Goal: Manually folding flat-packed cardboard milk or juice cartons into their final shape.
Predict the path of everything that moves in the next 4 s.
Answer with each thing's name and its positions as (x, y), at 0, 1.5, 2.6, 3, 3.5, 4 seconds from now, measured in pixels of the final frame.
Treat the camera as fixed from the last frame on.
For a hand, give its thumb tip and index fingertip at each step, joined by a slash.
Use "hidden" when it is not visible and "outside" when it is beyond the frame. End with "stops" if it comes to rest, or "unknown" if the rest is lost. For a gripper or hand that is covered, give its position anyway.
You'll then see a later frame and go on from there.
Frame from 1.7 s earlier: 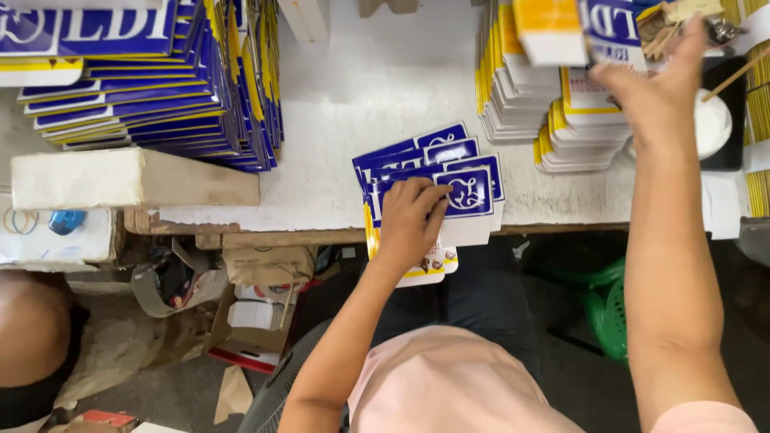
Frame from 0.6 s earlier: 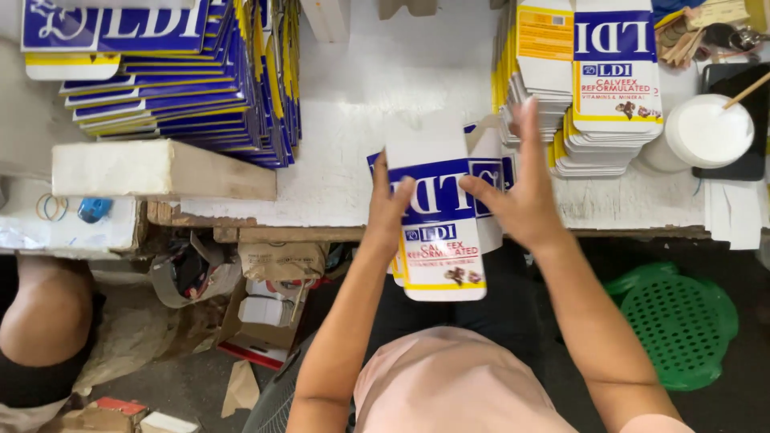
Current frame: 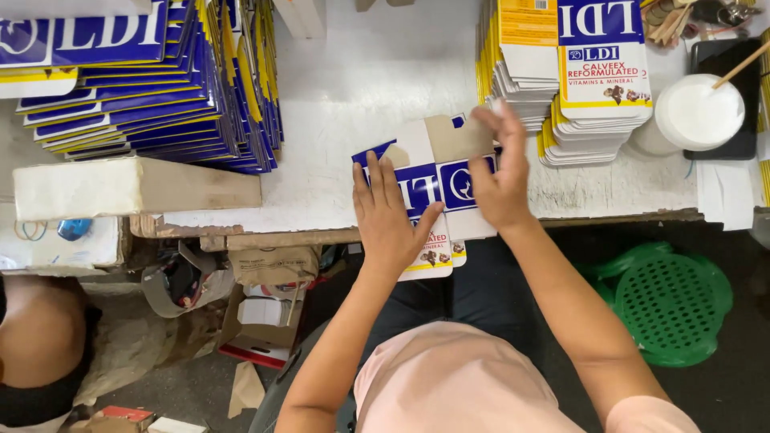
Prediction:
blue, white and yellow LDI carton: (430, 198) (435, 205) (450, 222) (430, 223) (431, 217) (415, 257)
blue, white and yellow LDI carton: (577, 48) (577, 48) (577, 48) (577, 48) (577, 48) (473, 190)
left hand: (437, 206)/(384, 164) (437, 213)/(392, 170) (427, 210)/(396, 194) (393, 185)/(389, 186) (438, 200)/(460, 176) (410, 182)/(415, 163)
right hand: (472, 153)/(490, 110) (571, 171)/(562, 144) (521, 172)/(541, 137) (478, 169)/(482, 144) (566, 88)/(654, 6) (503, 226)/(559, 134)

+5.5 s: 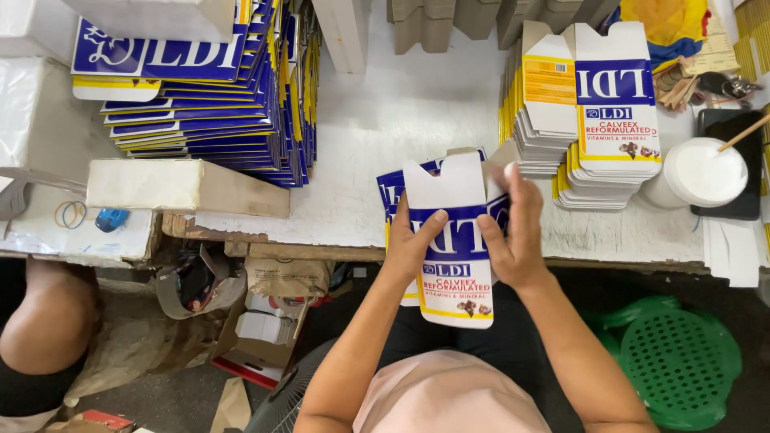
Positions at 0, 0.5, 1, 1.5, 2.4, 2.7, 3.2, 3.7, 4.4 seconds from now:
blue, white and yellow LDI carton: (455, 238) (449, 228) (454, 222) (445, 223) (450, 238) (442, 231) (448, 229) (445, 232) (421, 257)
blue, white and yellow LDI carton: (590, 94) (590, 94) (590, 94) (590, 94) (590, 94) (590, 94) (586, 88) (618, 91) (491, 258)
left hand: (443, 214)/(425, 182) (440, 212)/(423, 181) (457, 233)/(406, 187) (455, 231)/(407, 192) (423, 199)/(412, 201) (417, 185)/(380, 155) (464, 221)/(473, 196) (460, 217)/(465, 192) (428, 196)/(429, 199)
right hand: (476, 220)/(521, 167) (498, 187)/(507, 166) (528, 200)/(521, 167) (470, 208)/(459, 176) (500, 194)/(506, 169) (480, 186)/(500, 151) (590, 103)/(679, 47) (673, 97)/outside (527, 235)/(532, 139)

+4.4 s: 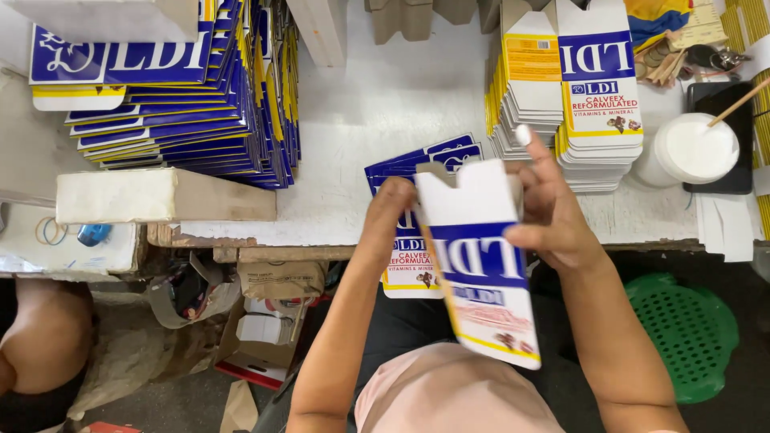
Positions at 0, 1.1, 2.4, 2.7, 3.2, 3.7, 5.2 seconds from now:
blue, white and yellow LDI carton: (479, 256) (437, 217) (438, 220) (434, 215) (448, 242) (432, 237) (414, 251)
blue, white and yellow LDI carton: (574, 73) (574, 73) (574, 73) (574, 73) (574, 73) (574, 73) (494, 226)
left hand: (415, 193)/(418, 195) (408, 200)/(391, 164) (441, 228)/(399, 187) (439, 216)/(395, 183) (414, 206)/(414, 211) (428, 213)/(418, 187) (417, 192)/(416, 192)
right hand: (514, 231)/(517, 131) (473, 180)/(495, 160) (428, 216)/(410, 183) (443, 206)/(429, 171) (496, 190)/(505, 152) (455, 177)/(475, 141) (517, 220)/(496, 130)

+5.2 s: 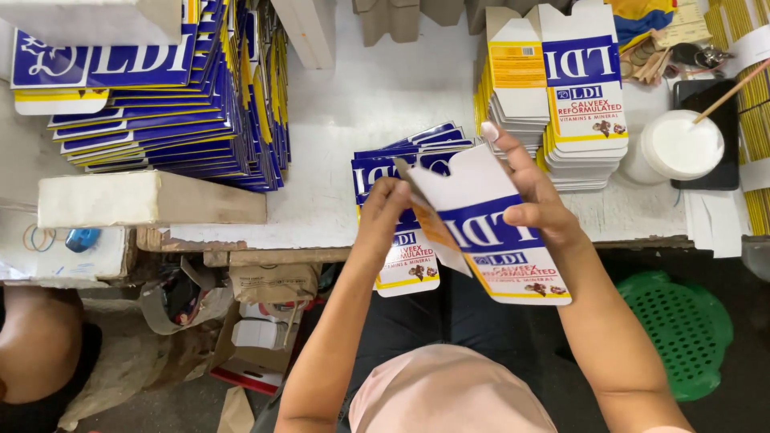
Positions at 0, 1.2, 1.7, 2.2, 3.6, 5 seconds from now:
blue, white and yellow LDI carton: (484, 224) (420, 207) (427, 199) (431, 197) (410, 204) (416, 223)
left hand: (408, 192)/(407, 191) (406, 200)/(378, 164) (437, 217)/(383, 165) (436, 215)/(380, 166) (433, 218)/(383, 179) (427, 206)/(392, 168)
right hand: (505, 217)/(484, 128) (469, 155)/(477, 125) (565, 172)/(599, 123) (639, 177)/(667, 162) (415, 190)/(389, 171) (459, 170)/(478, 135)

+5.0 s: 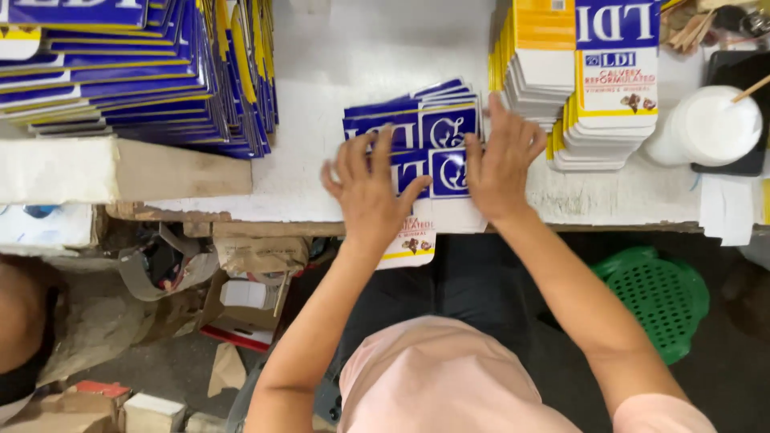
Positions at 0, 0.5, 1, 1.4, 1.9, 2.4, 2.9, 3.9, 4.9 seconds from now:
blue, white and yellow LDI carton: (421, 202) (424, 195) (399, 235) (399, 235) hidden hidden hidden hidden hidden
blue, white and yellow LDI carton: (590, 48) (590, 41) (498, 183) (488, 210) (425, 184) (437, 176) (436, 176) (447, 200) (418, 192)
left hand: (431, 179)/(394, 132) (450, 185)/(455, 155) (460, 171)/(423, 123) (410, 154)/(407, 159) (409, 163)/(400, 136) (443, 193)/(389, 142) (444, 190)/(394, 141) (412, 172)/(404, 154) (434, 187)/(457, 153)
right hand: (470, 138)/(496, 97) (649, 37)/outside (564, 165)/(603, 95) (541, 184)/(515, 80) (455, 143)/(480, 113) (499, 147)/(546, 72) (512, 131)/(505, 106) (516, 137)/(562, 89) (574, 58)/(652, 7)

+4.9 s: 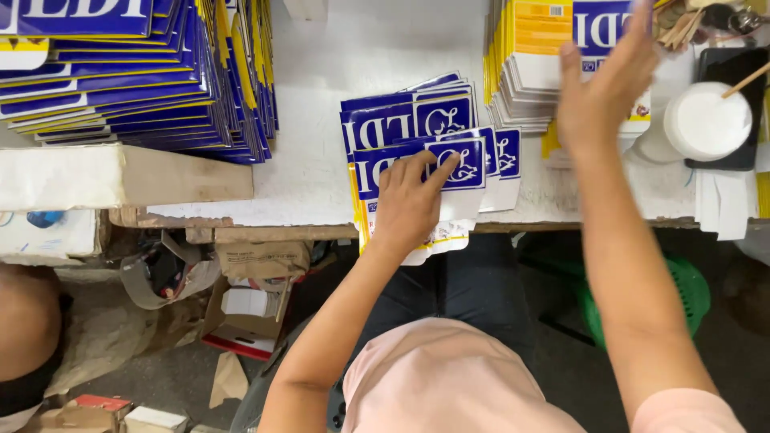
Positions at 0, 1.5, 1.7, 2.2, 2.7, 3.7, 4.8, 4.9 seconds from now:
blue, white and yellow LDI carton: (419, 196) (385, 218) hidden hidden hidden hidden hidden hidden
blue, white and yellow LDI carton: (584, 54) (442, 201) (424, 185) (435, 179) (436, 179) (445, 203) (423, 191) (426, 187)
left hand: (434, 191)/(456, 157) (399, 167)/(402, 143) (399, 170)/(393, 135) (442, 190)/(384, 137) (443, 190)/(394, 140) (412, 161)/(410, 145) (445, 174)/(462, 142) (453, 174)/(461, 143)
right hand: (569, 63)/(644, 14) (491, 153)/(494, 108) (461, 135)/(492, 101) (484, 160)/(546, 68) (505, 129)/(491, 113) (513, 144)/(558, 99) (592, 37)/outside (595, 41)/outside

